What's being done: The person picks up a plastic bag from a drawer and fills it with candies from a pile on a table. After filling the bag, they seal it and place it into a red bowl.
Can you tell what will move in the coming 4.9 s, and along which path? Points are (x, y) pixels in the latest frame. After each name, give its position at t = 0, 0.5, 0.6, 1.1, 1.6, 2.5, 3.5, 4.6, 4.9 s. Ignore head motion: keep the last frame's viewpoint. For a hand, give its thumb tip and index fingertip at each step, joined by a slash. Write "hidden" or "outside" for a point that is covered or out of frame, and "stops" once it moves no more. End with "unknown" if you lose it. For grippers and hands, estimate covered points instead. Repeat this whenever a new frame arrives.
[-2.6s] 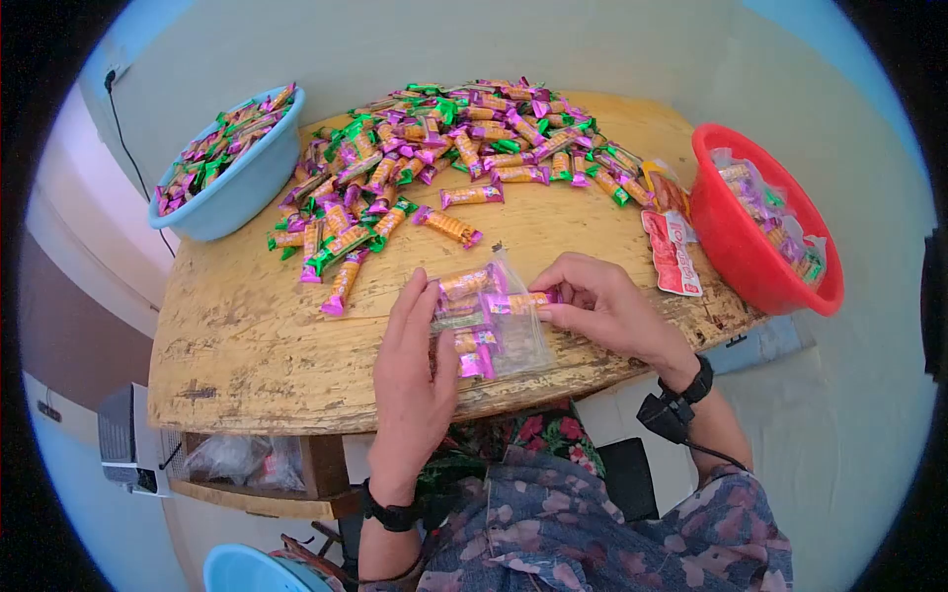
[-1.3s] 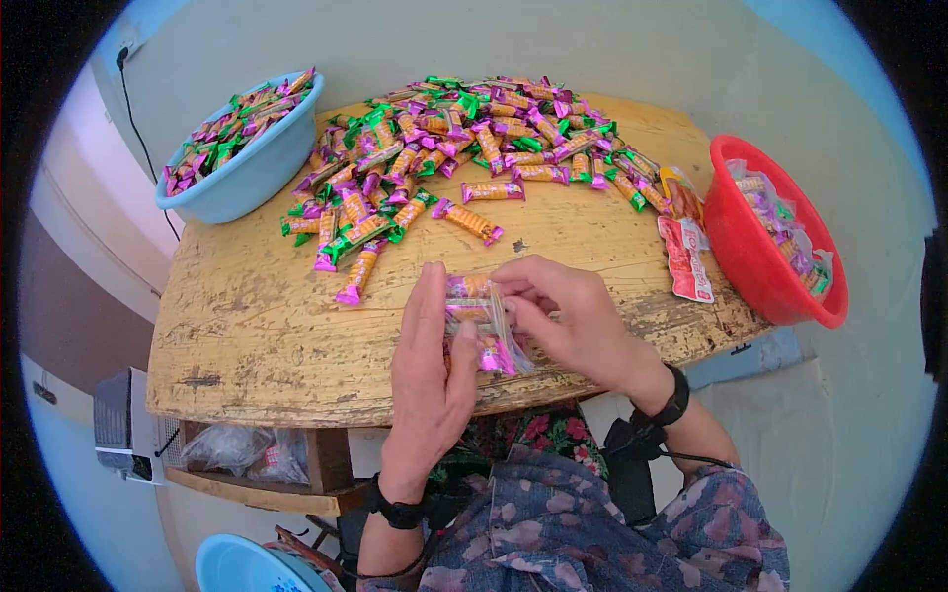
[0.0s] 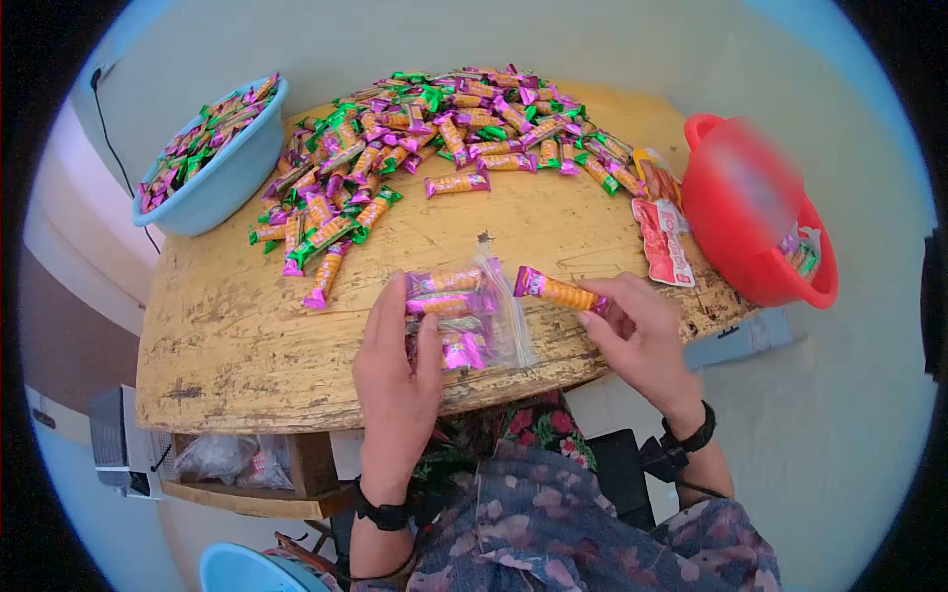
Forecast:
purple and orange wrapped candy: (561, 292) (542, 326) (543, 317) (510, 333) (484, 323) (458, 323) stops
purple and orange wrapped candy: (456, 184) (456, 184) (456, 184) (456, 184) (456, 184) (453, 185) (564, 315) (497, 342) (496, 337)
left hand: (429, 321)/(399, 274) (428, 321)/(399, 278) (430, 319)/(401, 277) (432, 321)/(404, 275) (421, 318)/(396, 270) (461, 337)/(407, 271) (449, 346)/(418, 271) (452, 339)/(414, 268) (439, 332)/(407, 259)
right hand: (588, 319)/(588, 288) (562, 347)/(559, 318) (563, 340)/(561, 316) (538, 349)/(534, 321) (533, 331)/(526, 311) (490, 208)/(478, 183) (581, 341)/(580, 310) (537, 356)/(517, 325) (535, 353)/(523, 324)

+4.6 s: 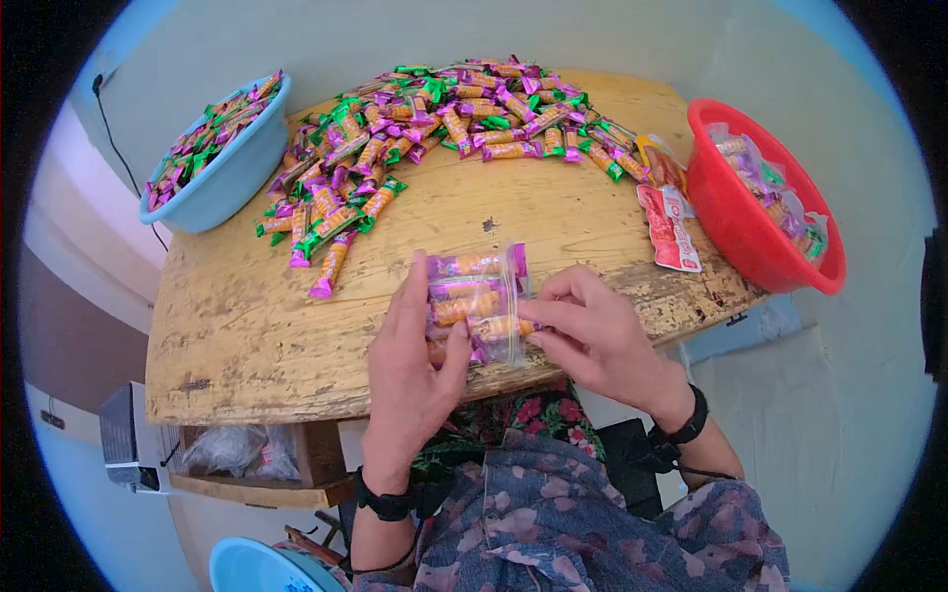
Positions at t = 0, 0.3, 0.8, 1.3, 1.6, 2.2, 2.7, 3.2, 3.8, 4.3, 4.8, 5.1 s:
small clear zip bag of candies: (476, 305) (473, 301) (474, 301) (465, 304) (461, 303) (433, 288) (404, 297) (405, 299) (416, 303) (414, 303) (444, 303) (457, 307)
purple and orange wrapped candy: (502, 327) (499, 322) (497, 325) (475, 327) (468, 329) hidden hidden hidden hidden hidden hidden hidden
purple and orange wrapped candy: (332, 265) (332, 265) (332, 265) (332, 265) (332, 265) (332, 265) (332, 265) (332, 265) (329, 277) (400, 252) (550, 345) (544, 356)
left hand: (457, 324)/(418, 254) (444, 317)/(410, 244) (456, 319)/(409, 246) (462, 327)/(410, 243) (457, 327)/(400, 248) (442, 345)/(420, 321) (444, 367)/(440, 358) (451, 364)/(443, 354) (457, 369)/(448, 357) (451, 366)/(445, 357) (483, 372)/(479, 364) (495, 372)/(484, 363)
right hand: (542, 340)/(521, 309) (540, 337)/(527, 308) (537, 339)/(534, 322) (508, 341)/(491, 300) (506, 349)/(483, 263) (487, 351)/(479, 327) (442, 315)/(418, 264) (472, 336)/(416, 297) (335, 285)/(303, 287) (393, 269)/(354, 238) (573, 363)/(585, 338) (569, 372)/(577, 347)

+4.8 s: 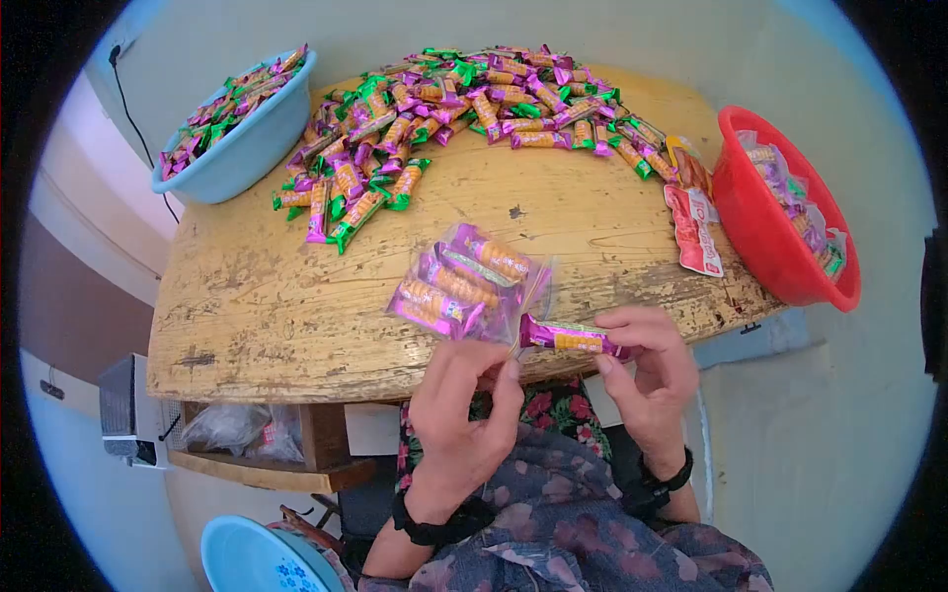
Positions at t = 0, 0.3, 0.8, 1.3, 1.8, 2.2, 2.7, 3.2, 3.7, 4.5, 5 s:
small clear zip bag of candies: (471, 289) (484, 293) (483, 310) (462, 313) (473, 310) (483, 311) (492, 308) (498, 301) (497, 299) (506, 306) (527, 306)
purple and orange wrapped candy: (573, 339) (567, 350) (505, 343) (481, 347) (479, 349) (481, 356) hidden hidden hidden hidden hidden
left hand: (507, 363)/(504, 354) (518, 363)/(509, 353) (528, 370)/(528, 355) (454, 380)/(441, 344) (415, 362)/(414, 316) (434, 365)/(442, 319) (478, 378)/(467, 312) (482, 369)/(471, 309) (470, 370)/(439, 305) (514, 378)/(475, 291) (537, 378)/(531, 280)
right hand: (597, 359)/(612, 334) (592, 368)/(603, 343) (555, 362)/(550, 335) (539, 350)/(528, 334) (543, 349)/(530, 330) (535, 361)/(527, 348) (545, 331)/(531, 319) (539, 365)/(565, 317) (552, 338)/(559, 312) (563, 350)/(556, 331) (570, 369)/(580, 364)

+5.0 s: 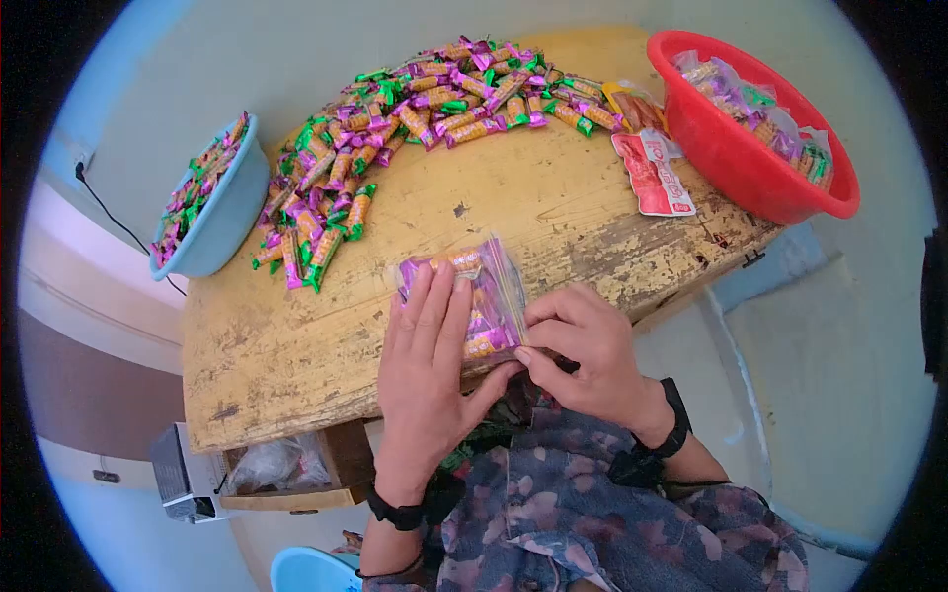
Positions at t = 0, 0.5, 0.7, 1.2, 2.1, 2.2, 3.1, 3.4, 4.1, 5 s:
small clear zip bag of candies: (468, 300) (455, 283) (370, 279) (383, 296) (432, 299) (432, 299) (432, 299) (432, 299) (419, 278) (426, 267)
left hand: (504, 366)/(462, 276) (454, 325)/(412, 266) (363, 302)/(330, 265) (398, 335)/(343, 292) (318, 368)/(320, 303) (312, 341)/(319, 284) (344, 303)/(339, 258) (348, 307)/(341, 265) (402, 312)/(327, 249) (447, 308)/(367, 226)
right hand: (526, 352)/(534, 345) (484, 305)/(484, 295) (495, 258)/(486, 232) (442, 332)/(438, 247) (520, 249)/(476, 196) (540, 201)/(489, 166) (488, 243)/(472, 192) (489, 264)/(474, 201) (464, 300)/(433, 185) (473, 283)/(446, 192)

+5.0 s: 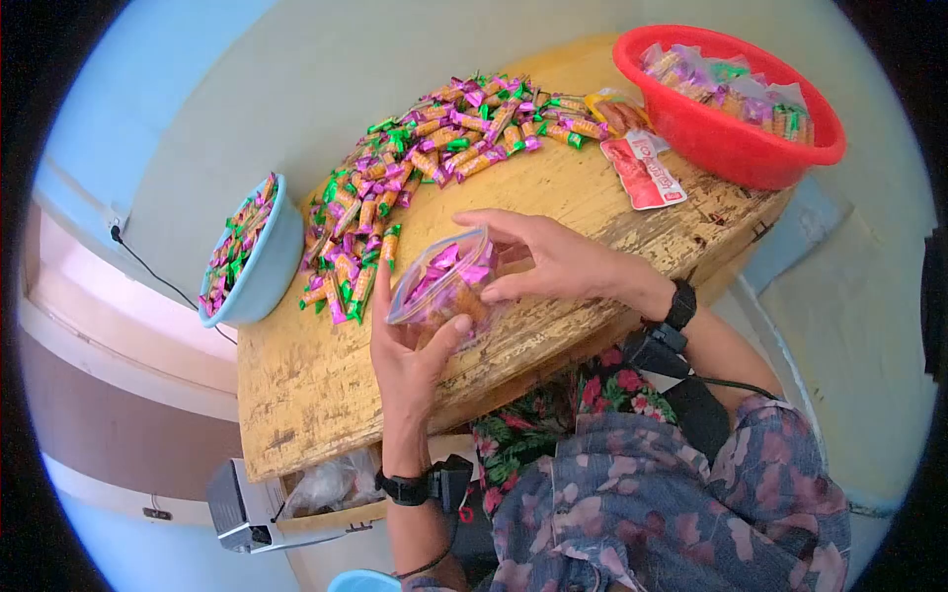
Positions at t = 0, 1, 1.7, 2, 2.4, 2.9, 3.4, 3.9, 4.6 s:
small clear zip bag of candies: (444, 284) (456, 296) (449, 291) (451, 290) (451, 299) (457, 301) (462, 307) (476, 289) (794, 37)
left hand: (466, 315)/(393, 258) (404, 285)/(400, 263) (482, 322)/(372, 262) (482, 319)/(415, 266) (465, 322)/(437, 284) (465, 324)/(441, 290) (471, 333)/(451, 298) (464, 338)/(427, 284) (458, 324)/(431, 274)
right hand: (486, 293)/(454, 220) (454, 251)/(451, 239) (467, 248)/(460, 238) (466, 247)/(463, 241) (465, 280)/(459, 252) (477, 306)/(453, 264) (446, 290)/(447, 278) (478, 253)/(482, 238) (806, 15)/(813, 25)

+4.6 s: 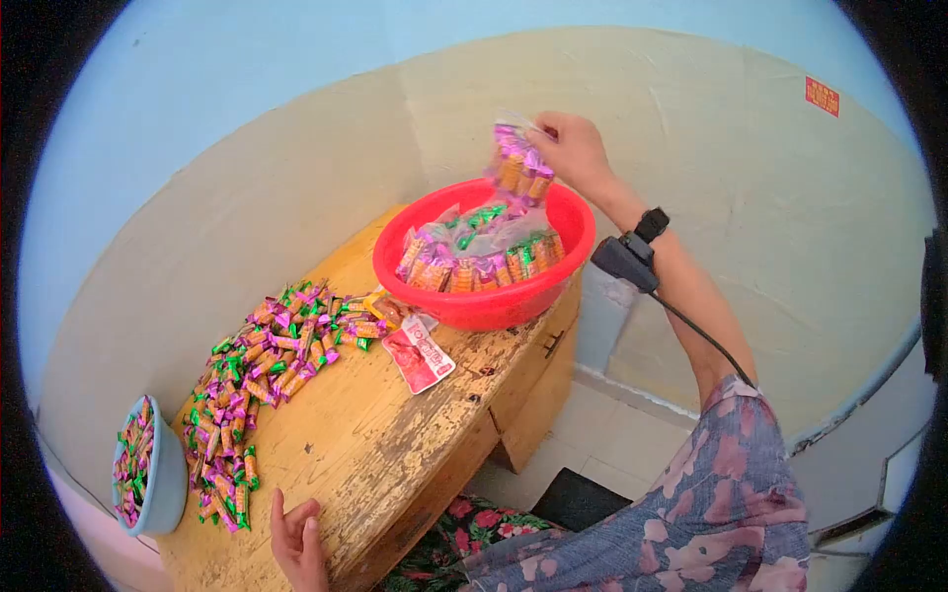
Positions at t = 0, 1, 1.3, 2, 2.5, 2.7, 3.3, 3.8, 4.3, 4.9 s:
small clear zip bag of candies: (521, 163) (554, 201) (544, 212) stops
large clear zip bag with white label: outside outside outside outside outside outside (292, 562) (306, 524) (309, 553) (291, 555)
left hand: (311, 519)/(280, 487) (311, 519)/(281, 489) (312, 521)/(287, 495) outside outside outside outside (265, 578)/(250, 568) (256, 568)/(270, 566) (239, 586)/(252, 574)
right hand: (526, 134)/(538, 136) (561, 170)/(567, 157) (441, 330)/(430, 326) (366, 476)/(357, 473) (365, 488)/(357, 483) (370, 491)/(360, 488) (299, 582)/(274, 517) (317, 510)/(308, 493) (309, 507)/(296, 490) (308, 524)/(298, 501)

